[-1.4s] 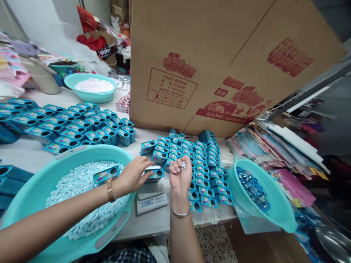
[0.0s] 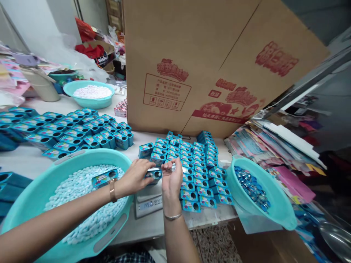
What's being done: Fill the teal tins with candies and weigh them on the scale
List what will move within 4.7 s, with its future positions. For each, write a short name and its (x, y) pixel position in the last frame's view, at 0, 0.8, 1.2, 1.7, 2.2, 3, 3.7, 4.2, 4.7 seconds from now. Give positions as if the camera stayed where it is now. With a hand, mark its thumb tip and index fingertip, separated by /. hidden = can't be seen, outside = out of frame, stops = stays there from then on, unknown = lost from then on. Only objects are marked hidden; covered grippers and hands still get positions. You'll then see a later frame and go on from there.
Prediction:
teal candy tin: (152, 175) (152, 177) (152, 177) hidden hidden (155, 176) (156, 132) (161, 134) (161, 134)
handful of pale blue candies: (173, 167) (192, 174) (186, 173) (176, 169) (176, 171) (186, 175) (189, 175) (185, 174) (181, 174)
left hand: (154, 179)/(157, 168) (145, 174)/(150, 171) (147, 173)/(149, 176) (165, 168)/(167, 165) (173, 172)/(175, 172) (157, 179)/(159, 167) (161, 130)/(160, 127) (146, 138)/(146, 135) unknown
right hand: (179, 158)/(174, 162) (196, 164)/(194, 170) (190, 163)/(188, 168) (183, 161)/(181, 163) (180, 162)/(178, 163) (191, 169)/(192, 169) (192, 169)/(194, 169) (189, 167)/(190, 167) (187, 166)/(186, 168)

